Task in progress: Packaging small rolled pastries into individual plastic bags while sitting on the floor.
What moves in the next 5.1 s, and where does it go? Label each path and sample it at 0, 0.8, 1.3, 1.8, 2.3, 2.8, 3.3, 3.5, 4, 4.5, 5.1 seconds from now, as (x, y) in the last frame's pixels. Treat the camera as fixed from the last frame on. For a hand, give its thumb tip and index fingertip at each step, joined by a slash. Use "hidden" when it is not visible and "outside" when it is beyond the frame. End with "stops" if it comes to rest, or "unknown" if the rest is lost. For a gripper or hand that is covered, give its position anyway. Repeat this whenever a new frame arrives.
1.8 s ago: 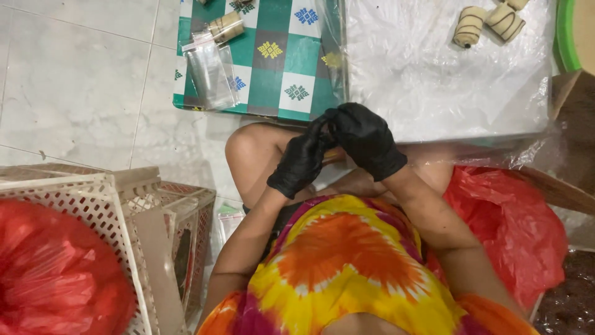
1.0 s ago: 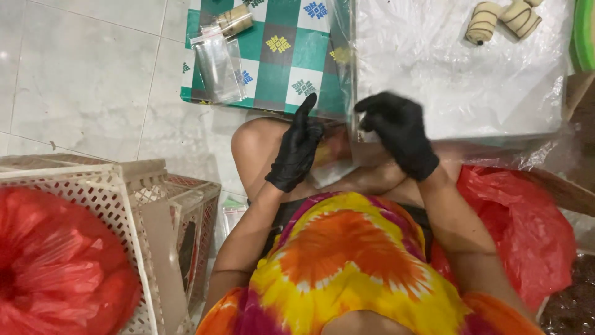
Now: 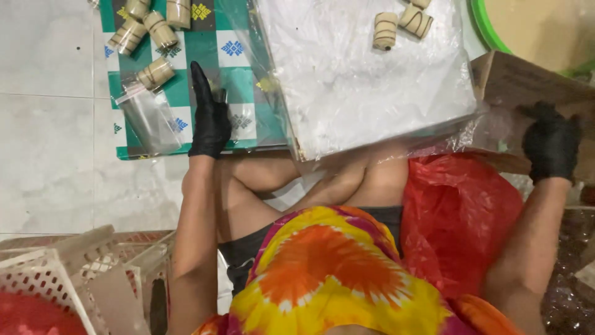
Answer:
striped rolled pastry: (385, 31) (392, 18) (259, 129) (245, 124) (252, 123) (237, 126) (229, 95) (233, 87) (181, 17) stops
striped rolled pastry: (416, 21) (416, 21) (416, 21) (416, 21) (416, 21) (416, 21) (416, 21) (416, 21) (416, 21) (423, 12) (242, 124)
clear plastic bag: (232, 107) (233, 100) (233, 100) (246, 103) (244, 96) (232, 100) (224, 85) (228, 83) hidden hidden hidden
left hand: (221, 109)/(197, 66) (265, 151)/(259, 136) (266, 153)/(259, 137) (269, 153)/(265, 136) (258, 113)/(257, 108) (250, 135)/(229, 99) (226, 118)/(218, 101) (256, 147)/(251, 128) (252, 143)/(253, 132) (248, 146)/(251, 135) (256, 152)/(259, 143)
right hand: (580, 118)/(569, 92) (392, 25)/(404, 18) (276, 132)/(272, 109) (255, 132)/(250, 109) (260, 117)/(253, 103) (258, 130)/(246, 119) (246, 100)/(233, 82) (242, 93)/(233, 76) (250, 77)/(244, 69) (428, 18)/(426, 6) (251, 134)/(236, 106)

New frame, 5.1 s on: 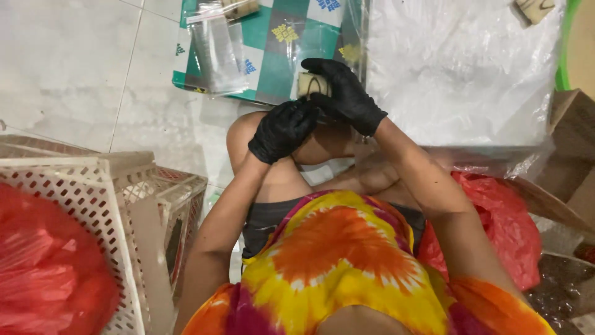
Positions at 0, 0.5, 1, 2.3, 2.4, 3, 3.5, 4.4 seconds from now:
striped rolled pastry: (314, 86) (303, 85) (306, 88) outside stops
pale rolled pastry: hidden hidden hidden hidden hidden outside (417, 72) (402, 92)
clear plastic bag: (313, 58) (307, 59) (310, 53) outside stops
left hand: (309, 120)/(317, 112) (305, 105)/(310, 97) (307, 71)/(302, 54) (309, 114)/(313, 98) (315, 117)/(314, 96) (313, 123)/(314, 90) (366, 95)/(372, 65) (397, 116)/(385, 87)
right hand: (312, 99)/(308, 64) (315, 92)/(309, 73) (320, 84)/(314, 71) outside outside outside (429, 71)/(416, 37) (418, 92)/(417, 70)

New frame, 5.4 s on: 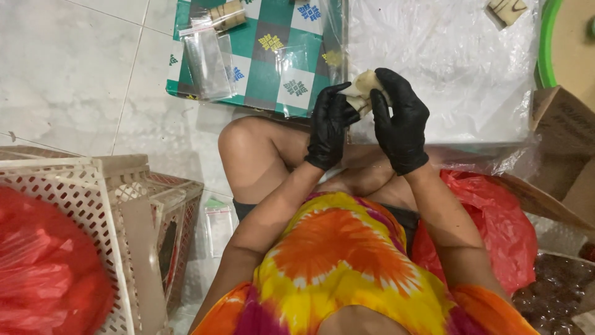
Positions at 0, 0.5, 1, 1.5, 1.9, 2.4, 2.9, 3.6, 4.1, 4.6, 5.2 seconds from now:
pale rolled pastry: (363, 90) (356, 99) (354, 96) (289, 81) (288, 89) (293, 94) (288, 87) outside hidden hidden hidden
clear plastic bag: (295, 80) (295, 80) (295, 80) (295, 80) (294, 77) (297, 69) (297, 65) outside hidden hidden hidden
clear plastic bag: hidden hidden hidden hidden hidden hidden hidden (217, 66) (300, 98) (306, 99) (302, 98)
left hand: (341, 95)/(345, 82) (355, 106)/(342, 74) (303, 120)/(304, 103) (289, 122)/(296, 110) (287, 118)/(296, 107) (290, 84)/(290, 80) (295, 94)/(286, 59) (204, 62)/(194, 52) (289, 99)/(284, 89) (304, 109)/(292, 96) (299, 109)/(289, 89)
right hand: (374, 92)/(380, 72) (378, 102)/(388, 69) (348, 100)/(345, 87) (297, 99)/(286, 62) (295, 102)/(292, 79) (304, 86)/(297, 75) (303, 95)/(295, 79) (271, 28)/outside (308, 97)/(318, 91) (321, 104)/(331, 97) (323, 106)/(330, 102)

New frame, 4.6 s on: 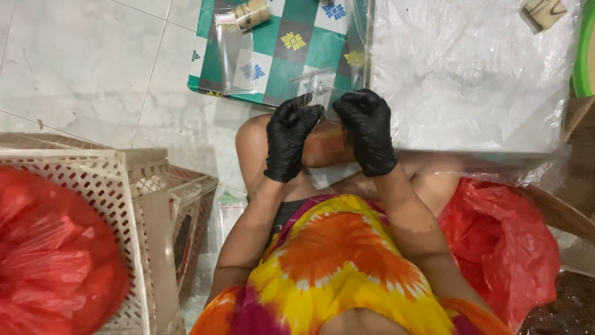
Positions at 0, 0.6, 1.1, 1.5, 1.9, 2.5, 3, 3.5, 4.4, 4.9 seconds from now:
clear plastic bag: (321, 100) (316, 99) (319, 102) (319, 98) (321, 98) (321, 98) (321, 100) (327, 101) (332, 140) (330, 141)
left hand: (318, 110)/(306, 97) (312, 110)/(304, 90) (298, 105)/(299, 92) (307, 108)/(300, 83) (307, 107)/(302, 81) (310, 106)/(308, 85) (311, 105)/(308, 87) (319, 113)/(309, 87) (320, 130)/(323, 104) (317, 127)/(318, 106)
right hand: (335, 105)/(345, 100) (337, 108)/(344, 104) (337, 110)/(343, 106) (334, 114)/(343, 109) (333, 115)/(343, 108) (331, 116)/(341, 108) (315, 126)/(323, 103) (322, 133)/(340, 91) (388, 83)/(393, 72) (378, 80)/(380, 74)

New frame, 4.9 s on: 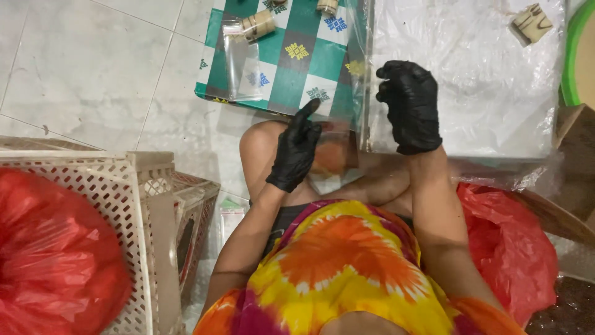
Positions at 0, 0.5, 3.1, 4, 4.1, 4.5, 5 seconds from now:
striped rolled pastry: (532, 24) (532, 24) (532, 24) (391, 65) (345, 90) (312, 98) (314, 102)
clear plastic bag: (331, 140) (341, 136) (303, 65) stops
left hand: (319, 127)/(320, 105) (327, 132)/(328, 114) (306, 127)/(309, 111) (310, 129)/(318, 117) (311, 131)/(318, 117) (316, 126)/(317, 117) (314, 98)/(313, 90)
right hand: (379, 80)/(380, 74) (358, 98)/(362, 91) (567, 58)/(569, 45) (408, 77)/(405, 53) (349, 108)/(352, 80) (315, 112)/(317, 90) (318, 93)/(316, 91)

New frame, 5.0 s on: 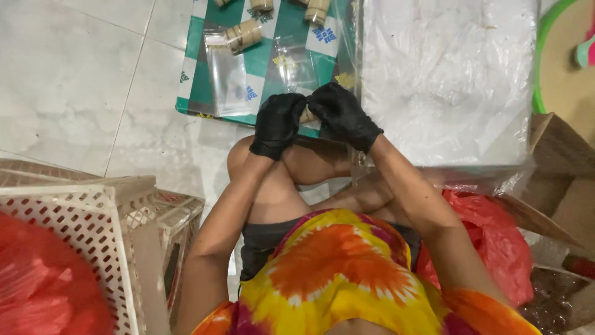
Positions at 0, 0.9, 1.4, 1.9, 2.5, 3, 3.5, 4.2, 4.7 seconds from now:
striped rolled pastry: (308, 113) (298, 81) (289, 8) (270, 3) stops
striped rolled pastry: hidden hidden hidden hidden (423, 4) (313, 104) (315, 106) (306, 102) (292, 75)
clear plastic bag: (297, 79) (293, 65) (290, 8) (270, 3) stops
clear plastic bag: hidden hidden (304, 80) (304, 80) (304, 80) (304, 80) (301, 72) (303, 70) (294, 61)
left hand: (306, 106)/(305, 98) (297, 109)/(297, 93) (305, 138)/(312, 125) (312, 138)/(311, 123) (313, 139)/(314, 130) (320, 137)/(316, 121) (313, 109)/(308, 96) (303, 113)/(292, 67) (294, 106)/(288, 79)
right hand: (312, 103)/(310, 100) (311, 86)/(302, 65) (293, 30)/outside unknown

